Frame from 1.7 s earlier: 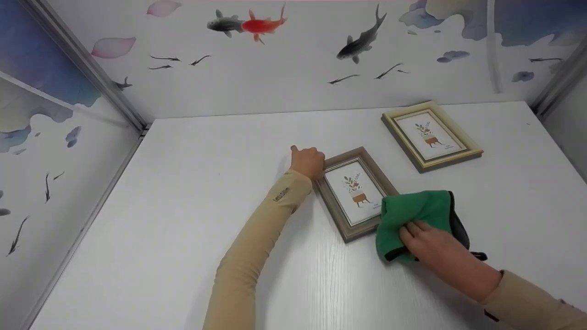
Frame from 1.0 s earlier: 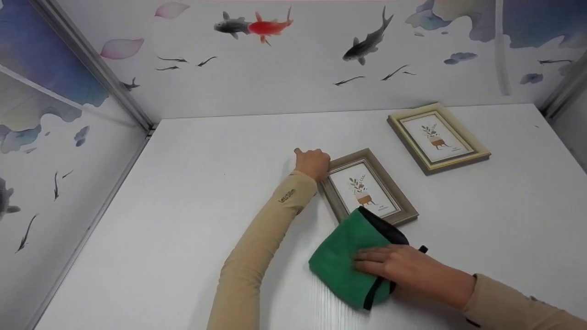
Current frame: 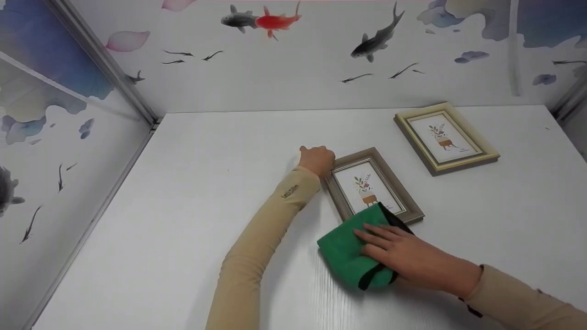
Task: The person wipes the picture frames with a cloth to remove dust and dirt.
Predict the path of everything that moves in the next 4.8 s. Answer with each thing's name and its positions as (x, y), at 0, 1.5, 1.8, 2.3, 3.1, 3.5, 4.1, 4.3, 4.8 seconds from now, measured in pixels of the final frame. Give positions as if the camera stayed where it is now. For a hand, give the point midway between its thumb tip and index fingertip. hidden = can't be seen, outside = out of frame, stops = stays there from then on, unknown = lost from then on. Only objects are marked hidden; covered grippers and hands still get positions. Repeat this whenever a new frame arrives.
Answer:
green cloth with black trim: (360, 244) (344, 231) (350, 238) (326, 197) (331, 187) (367, 231) (349, 217) (339, 198) (333, 182)
right hand: (377, 259) (360, 244) (367, 247) (347, 204) (339, 211) (377, 256) (362, 232) (351, 215) (344, 203)

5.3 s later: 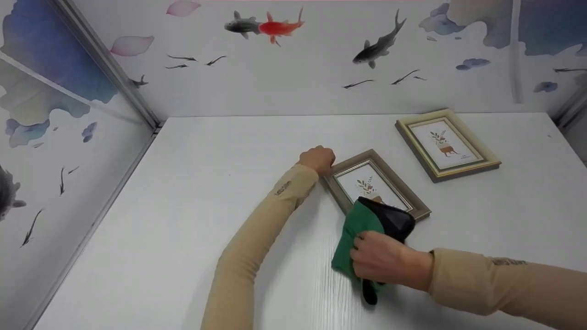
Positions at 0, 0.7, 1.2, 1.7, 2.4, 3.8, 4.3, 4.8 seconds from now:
green cloth with black trim: (369, 237) (440, 183) (418, 173) (357, 198) (357, 187) (350, 174) (345, 178) (350, 167)
gray-brown picture frame: (372, 194) (370, 193) (385, 207) (392, 217) stops
left hand: (333, 169) (384, 235) (374, 241) stops
right hand: (375, 263) (438, 201) (424, 182) (366, 207) (367, 199) (356, 190) (361, 189) (361, 181)

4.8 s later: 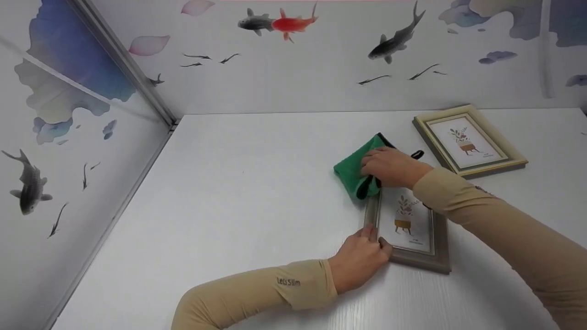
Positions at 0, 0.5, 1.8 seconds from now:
green cloth with black trim: (364, 166) (356, 185) hidden
right hand: (375, 180) (373, 196) unknown

